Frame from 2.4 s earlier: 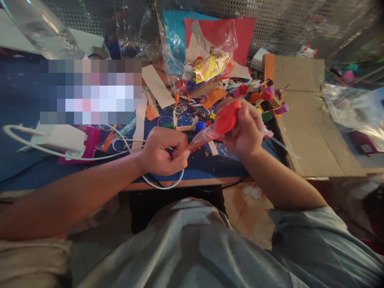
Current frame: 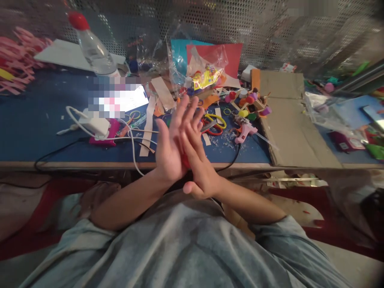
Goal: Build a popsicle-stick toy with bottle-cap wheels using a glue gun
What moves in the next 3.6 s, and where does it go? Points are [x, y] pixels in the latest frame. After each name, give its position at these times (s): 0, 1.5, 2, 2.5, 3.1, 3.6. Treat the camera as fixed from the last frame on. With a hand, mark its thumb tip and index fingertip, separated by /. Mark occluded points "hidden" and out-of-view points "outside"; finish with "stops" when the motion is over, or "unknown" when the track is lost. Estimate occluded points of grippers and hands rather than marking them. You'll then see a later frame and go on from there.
red modeling clay lump: [185, 159] hidden hidden hidden [197, 161] [191, 162]
left hand: [161, 114]/[197, 99] [174, 140]/[205, 123] [177, 143]/[191, 113] [148, 125]/[187, 110] [207, 166]/[200, 168] [198, 166]/[199, 165]
right hand: [182, 200]/[181, 133] [148, 233]/[144, 163] [153, 237]/[136, 180] [155, 213]/[149, 157] [185, 183]/[186, 138] [185, 192]/[196, 139]

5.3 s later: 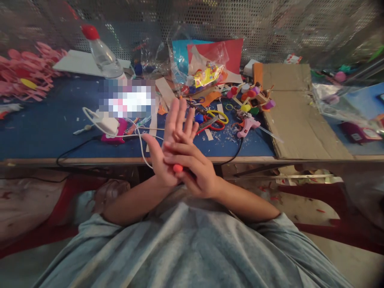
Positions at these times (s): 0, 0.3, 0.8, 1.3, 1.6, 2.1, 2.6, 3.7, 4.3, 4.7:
red modeling clay lump: [178, 168] [207, 143] [196, 152] [195, 149] [197, 143] [193, 151] [242, 115] [216, 142] [225, 146] [211, 146]
small red clay piece: hidden hidden hidden hidden hidden hidden [166, 136] [160, 151] [161, 149] [160, 148]
left hand: [167, 148]/[193, 115] [206, 159]/[207, 138] [192, 160]/[195, 151] [198, 157]/[192, 147] [188, 148]/[183, 137] [197, 158]/[194, 145] [167, 138]/[168, 129] [172, 143]/[171, 134] [171, 145]/[163, 138] [168, 151]/[166, 149]
right hand: [174, 183]/[162, 160] [202, 148]/[209, 136] [194, 159]/[191, 146] [196, 155]/[193, 146] [207, 148]/[207, 132] [192, 157]/[189, 151] [241, 123]/[244, 113] [214, 143]/[219, 134] [215, 143]/[213, 146] [211, 145]/[206, 144]

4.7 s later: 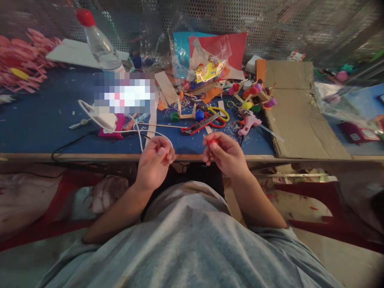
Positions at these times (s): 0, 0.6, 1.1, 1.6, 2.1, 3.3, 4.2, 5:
red modeling clay lump: [212, 143] [217, 147] [215, 142] [221, 147] [228, 146] [200, 134] hidden [172, 131]
small red clay piece: [160, 144] [158, 143] [156, 142] hidden hidden hidden [192, 142] hidden
left hand: [168, 147]/[166, 145] [167, 150]/[172, 154] [165, 138]/[172, 136] [174, 104]/[178, 89] [172, 106]/[175, 96] [196, 150]/[203, 126] [196, 154]/[203, 132] [176, 136]/[183, 98]
right hand: [212, 143]/[207, 141] [210, 146]/[212, 143] [209, 147]/[210, 137] [220, 147]/[209, 148] [231, 144]/[216, 146] [201, 145]/[203, 133] [205, 154]/[202, 140] [210, 159]/[208, 114]

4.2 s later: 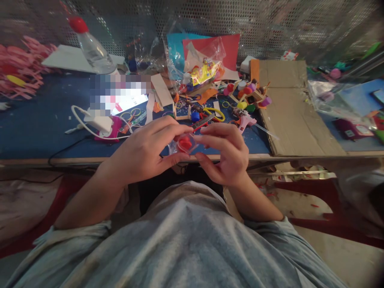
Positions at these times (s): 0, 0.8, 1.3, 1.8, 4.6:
red modeling clay lump: hidden [164, 134] [171, 136] [192, 149] [199, 149]
small clear zip bag: [182, 145] hidden hidden [163, 132] [163, 132]
small red clay piece: [184, 144] hidden hidden hidden [168, 132]
left hand: [189, 156]/[196, 134] [168, 138]/[172, 102] [173, 146]/[186, 123] [190, 153]/[204, 126] [172, 160]/[203, 117]
right hand: [197, 155]/[193, 142] [201, 161]/[199, 116] [257, 150]/[221, 107] [255, 143]/[212, 106] [207, 155]/[199, 110]

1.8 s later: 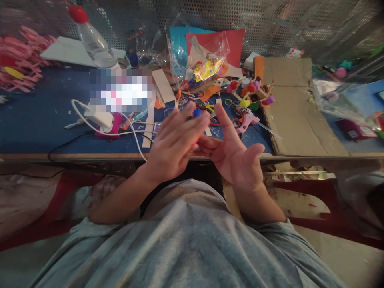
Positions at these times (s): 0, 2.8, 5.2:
red modeling clay lump: [196, 146] [203, 146] [248, 150]
left hand: [193, 150]/[210, 122] [176, 156]/[207, 114] [190, 144]/[212, 113]
right hand: [263, 141]/[216, 103] [213, 152]/[204, 107] [265, 154]/[237, 138]

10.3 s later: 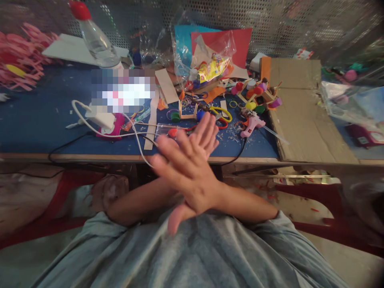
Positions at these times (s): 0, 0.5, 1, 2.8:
left hand: [159, 121]/[192, 103] [154, 116]/[186, 98] unknown
right hand: [163, 214]/[154, 151] [167, 209]/[153, 157] [165, 198]/[167, 134] [162, 200]/[145, 148]

